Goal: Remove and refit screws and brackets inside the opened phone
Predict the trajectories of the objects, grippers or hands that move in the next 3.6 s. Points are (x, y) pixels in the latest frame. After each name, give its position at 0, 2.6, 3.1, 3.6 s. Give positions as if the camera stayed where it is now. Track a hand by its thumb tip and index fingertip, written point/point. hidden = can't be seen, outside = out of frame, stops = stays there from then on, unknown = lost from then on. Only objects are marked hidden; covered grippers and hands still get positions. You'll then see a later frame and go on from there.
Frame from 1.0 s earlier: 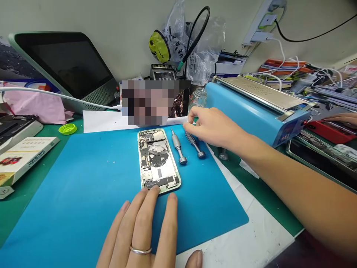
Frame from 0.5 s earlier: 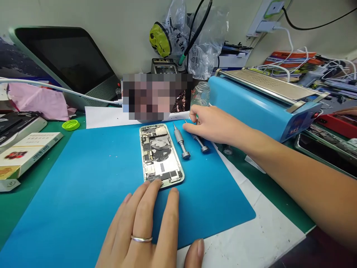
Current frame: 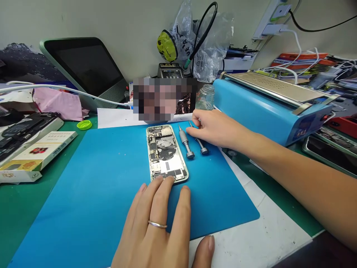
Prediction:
gray precision screwdriver: (185, 143) (185, 143) (184, 140) (193, 117)
right hand: (189, 129)/(200, 127) (178, 138)/(179, 143) (184, 139)/(175, 141) (184, 123)/(178, 115)

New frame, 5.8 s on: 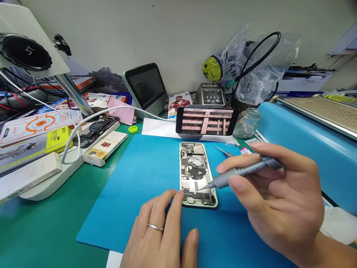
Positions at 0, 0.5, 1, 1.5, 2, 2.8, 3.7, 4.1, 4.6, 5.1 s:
gray precision screwdriver: (241, 173) (240, 174) (242, 175) (240, 174) (241, 175) (239, 173) (221, 165) (226, 163) stops
right hand: (231, 175)/(253, 146) (229, 174)/(250, 146) (231, 178)/(253, 150) (226, 177)/(249, 148) (229, 177)/(253, 147) (229, 175)/(256, 146) (223, 160)/(229, 141) (226, 161)/(235, 141) stops

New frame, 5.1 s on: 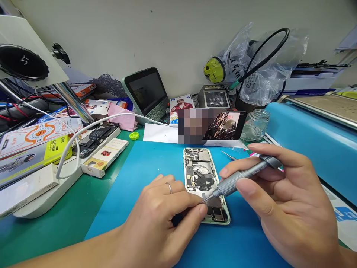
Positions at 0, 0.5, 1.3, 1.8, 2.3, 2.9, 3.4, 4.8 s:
gray precision screwdriver: (241, 178) (237, 177) (238, 176) (238, 175) (238, 175) (237, 175) (237, 175) (234, 175)
left hand: (199, 202)/(203, 218) (200, 201)/(203, 215) (200, 200)/(206, 208) (198, 201)/(202, 215) (200, 200)/(205, 210) (201, 201)/(204, 213) (199, 201)/(207, 211) (198, 201)/(203, 212)
right hand: (240, 175)/(250, 149) (233, 173)/(245, 149) (236, 174)/(251, 148) (232, 174)/(247, 147) (234, 174)/(248, 148) (233, 173)/(247, 148) (232, 173)/(245, 147) (228, 173)/(239, 146)

